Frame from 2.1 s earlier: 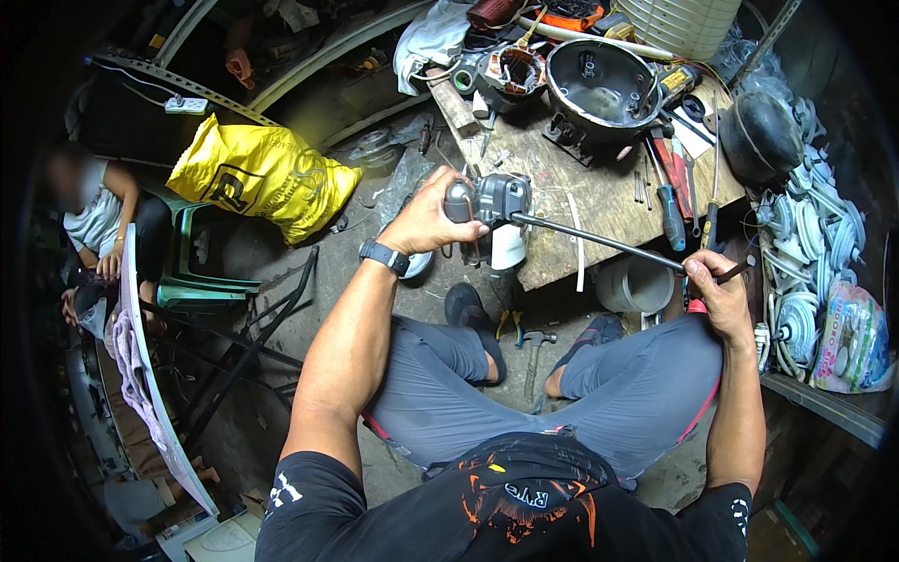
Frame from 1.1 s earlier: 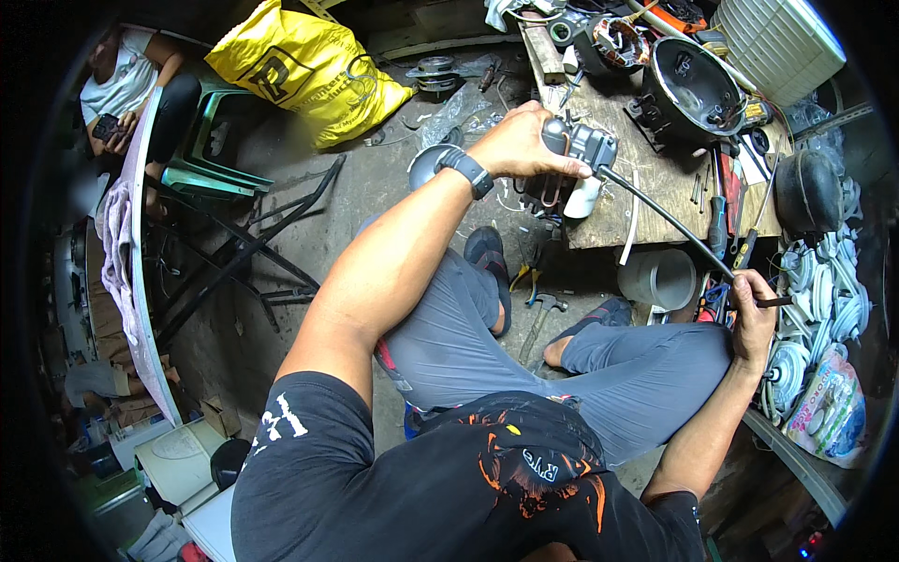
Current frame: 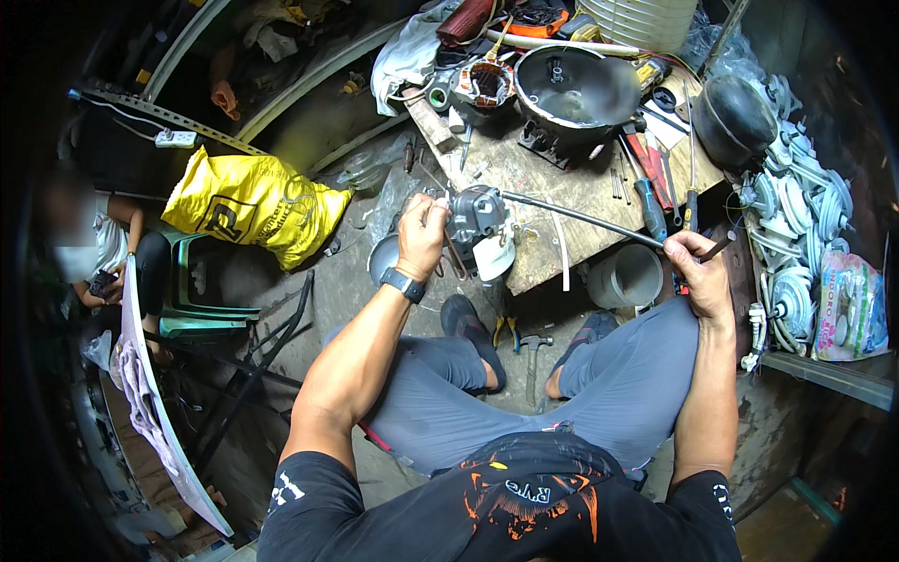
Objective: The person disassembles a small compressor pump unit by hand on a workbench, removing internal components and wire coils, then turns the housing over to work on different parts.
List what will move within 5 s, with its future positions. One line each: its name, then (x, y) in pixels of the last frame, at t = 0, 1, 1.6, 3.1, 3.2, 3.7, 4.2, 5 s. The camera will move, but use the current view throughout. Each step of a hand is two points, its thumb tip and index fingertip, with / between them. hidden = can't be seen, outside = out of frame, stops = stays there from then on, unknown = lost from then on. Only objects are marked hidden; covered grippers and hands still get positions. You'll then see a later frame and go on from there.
grey metal compressor pump unit: (476, 221) (466, 224) (465, 222) (431, 205) (429, 203) (430, 203) (459, 216) (480, 216)
long black T-handle wrench: (604, 223) (601, 238) (601, 237) (572, 195) (571, 193) (569, 193) (588, 206) (605, 209)
left hand: (441, 205)/(442, 215) (427, 208)/(433, 220) (427, 210)/(431, 221) (394, 183)/(407, 195) (394, 183)/(408, 196) (395, 181)/(410, 193) (418, 193)/(429, 209) (446, 195)/(445, 210)
right hand: (667, 244)/(664, 253) (662, 254)/(662, 259) (659, 254)/(660, 260) (637, 189)/(635, 190) (636, 185)/(632, 190) (632, 190)/(631, 191) (653, 196)/(655, 204) (667, 189)/(668, 206)

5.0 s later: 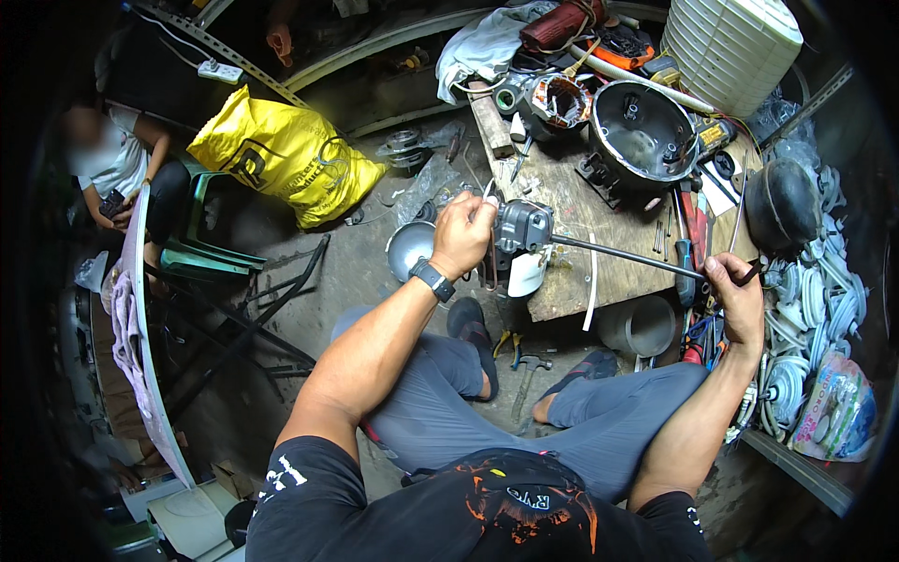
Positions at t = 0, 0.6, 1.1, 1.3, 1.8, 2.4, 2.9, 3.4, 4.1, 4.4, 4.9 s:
grey metal compressor pump unit: (520, 233) (529, 230) (539, 236) (551, 236) (551, 243) (562, 259) (561, 262) (561, 264) (558, 263) stops
long black T-handle wrench: (643, 260) (650, 258) (666, 263) (682, 275) (689, 271) (681, 255) (670, 245) (657, 238) (660, 240) (651, 235) (636, 221)
left hand: (491, 204)/(485, 217) (506, 202)/(497, 213) (523, 209)/(505, 220) (545, 225)/(521, 227) (559, 253)/(531, 242) (572, 297)/(546, 271) (572, 303)/(546, 277) (573, 306)/(548, 281) (559, 303)/(539, 280) (551, 300)/(535, 278) (543, 301)/(529, 263)
right hand: (707, 260)/(703, 274) (715, 254)/(713, 272) (730, 253)/(725, 268) (745, 260)/(736, 278) (774, 261)/(752, 287) (760, 245)/(737, 271) (753, 238)/(732, 263) (751, 236)/(729, 261) (745, 237)/(722, 261) (730, 232)/(704, 257) (704, 224)/(679, 246)

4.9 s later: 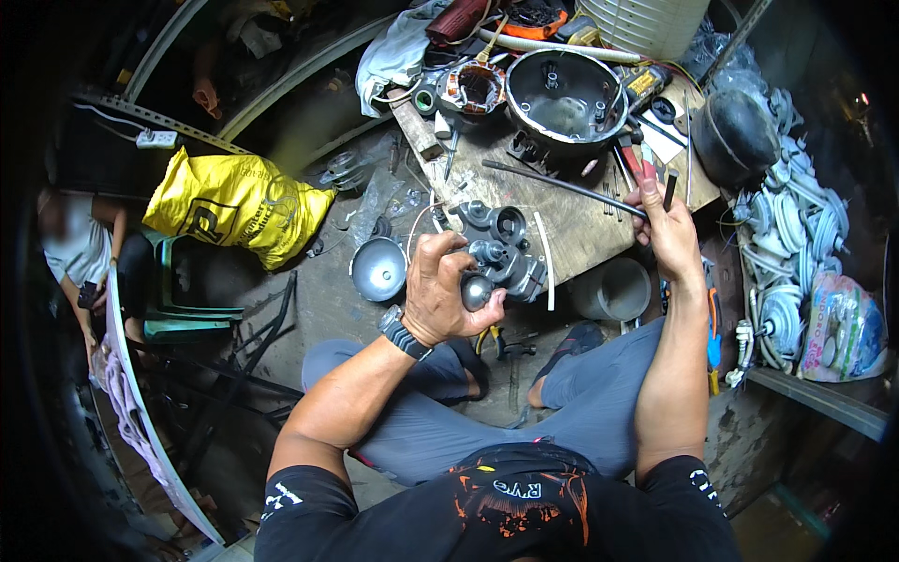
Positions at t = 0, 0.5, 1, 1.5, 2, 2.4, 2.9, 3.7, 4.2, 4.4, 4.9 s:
grey metal compressor pump unit: (496, 254) (497, 252) (495, 247) (485, 237) (481, 232) (483, 227) (495, 234) (492, 240) (501, 237) (511, 247) (518, 260)
long black T-handle wrench: (576, 190) (565, 188) (551, 182) (547, 176) stops
left hand: (497, 292)/(470, 258) (494, 282)/(472, 239) (493, 272)/(473, 227) (478, 240)/(467, 208) (471, 222)/(459, 202) (472, 213)/(447, 207) (491, 245)/(472, 229) (490, 265)/(471, 219) (520, 272)/(490, 211) (538, 303)/(501, 218) (535, 328)/(525, 254)
right hand: (649, 176)/(629, 203) (616, 181)/(604, 199) (596, 187)/(597, 193) (593, 200)/(608, 182) (593, 202)/(624, 178) (591, 211)/(608, 186) (507, 251)/(507, 206) (506, 264)/(508, 226) (517, 260)/(520, 223) (540, 261)/(529, 235) (542, 310)/(564, 259)

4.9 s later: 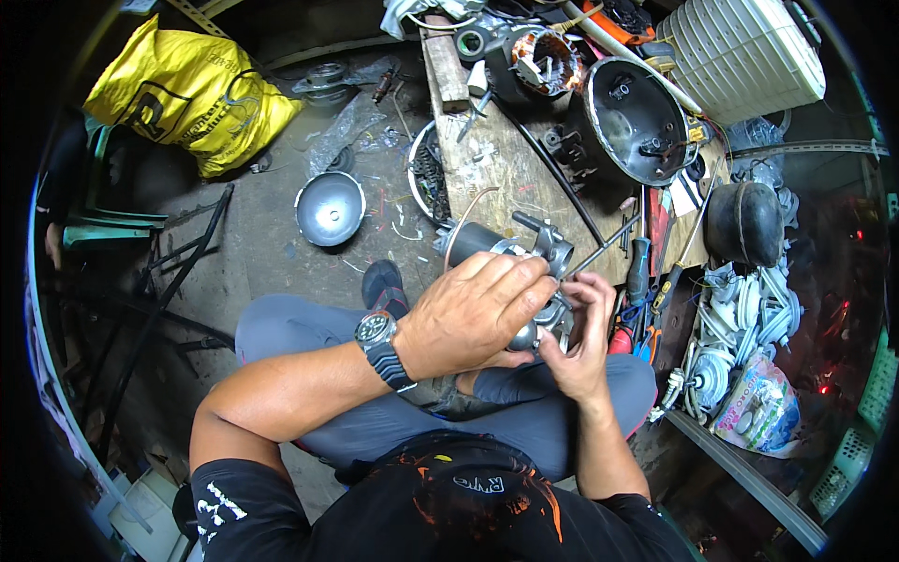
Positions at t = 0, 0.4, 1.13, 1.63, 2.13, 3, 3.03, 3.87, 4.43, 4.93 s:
grey metal compressor pump unit: (527, 274) (524, 283) (526, 283) (524, 268) (522, 268) (486, 216) (483, 216) (482, 194) (495, 201) (494, 194)
left hand: (527, 355)/(553, 282) (528, 372)/(553, 303) (525, 358)/(550, 286) (508, 324)/(524, 253) (510, 319)/(523, 257) (483, 206)/(451, 182) (483, 201)/(452, 179) (498, 169)/(453, 143) (504, 182)/(463, 142) (488, 195)/(465, 142)
right hand: (531, 331)/(569, 284) (533, 342)/(559, 305) (527, 336)/(556, 298) (519, 326)/(560, 279) (520, 322)/(560, 277) (515, 310)/(567, 257) (515, 309)/(568, 256) (521, 301)/(551, 264) (503, 302)/(521, 273) (488, 312)/(506, 278)

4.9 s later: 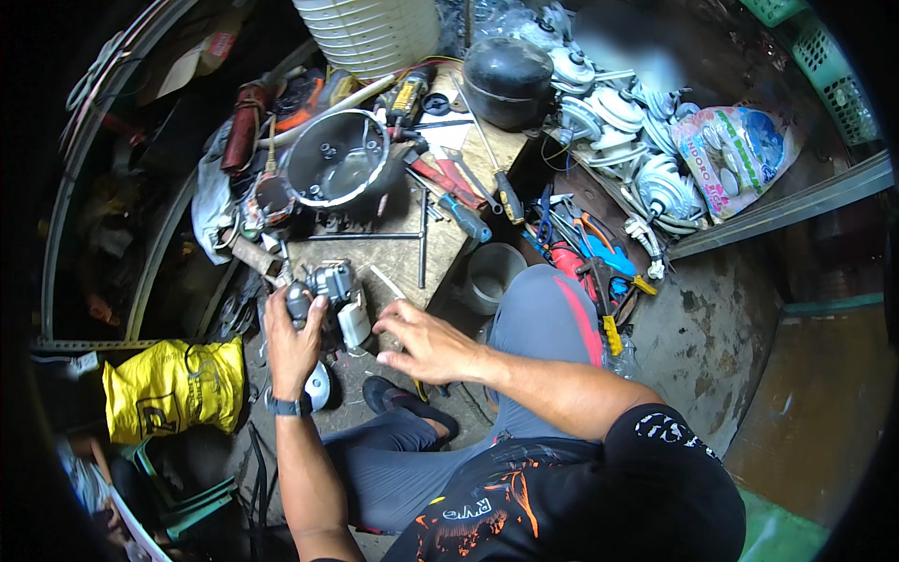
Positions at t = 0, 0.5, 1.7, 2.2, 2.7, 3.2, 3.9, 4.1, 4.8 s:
left hand: (319, 302)/(288, 288) (319, 303)/(296, 292) (325, 291)/(287, 274) (324, 301)/(288, 282) (333, 300)/(294, 277) (350, 298)/(293, 274) (336, 291)/(295, 273) (327, 291)/(288, 274) (334, 399)/(343, 405)
right hand: (383, 360)/(381, 330) (382, 348)/(384, 331) (436, 415)/(426, 386) (572, 273)/(565, 248) (458, 312)/(446, 274) (451, 342)/(439, 313) (453, 336)/(443, 308) (443, 335)/(440, 308) (476, 314)/(455, 287)

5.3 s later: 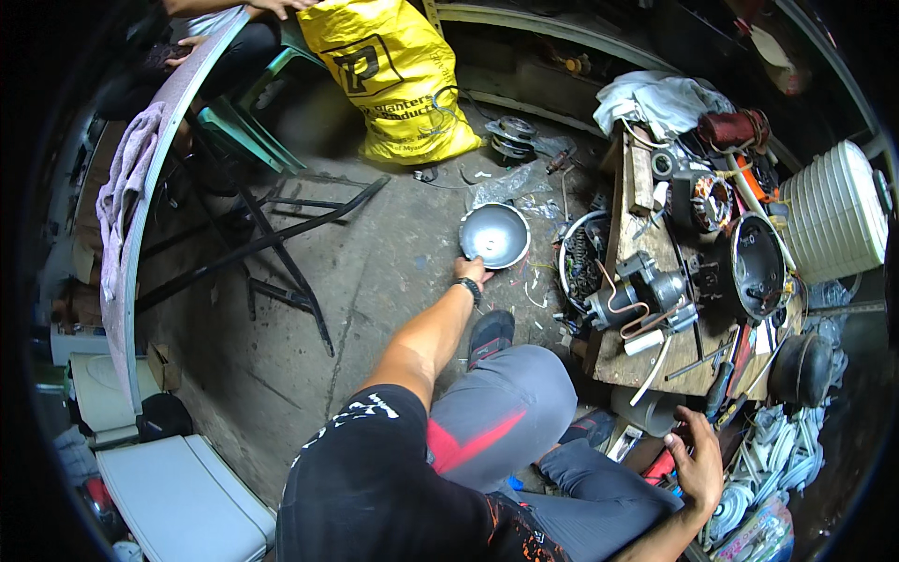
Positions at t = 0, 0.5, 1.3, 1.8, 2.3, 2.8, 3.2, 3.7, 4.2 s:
small round metal bowl: (494, 236) (540, 236) stops
left hand: (483, 255)/(474, 255) (513, 295)/(501, 269) (432, 250)/(429, 245) (400, 378)/(394, 376) (421, 328)/(416, 327) (500, 181)/(497, 170) (680, 261)/(679, 247) (659, 263)/(658, 243) (651, 262)/(646, 243)
right hand: (669, 443)/(683, 413) (675, 430)/(682, 401) (655, 429)/(664, 394) (653, 426)/(670, 395) (645, 417)/(660, 394) (650, 413)/(663, 387) (637, 425)/(651, 409) (653, 431)/(667, 403) (644, 430)/(659, 406)

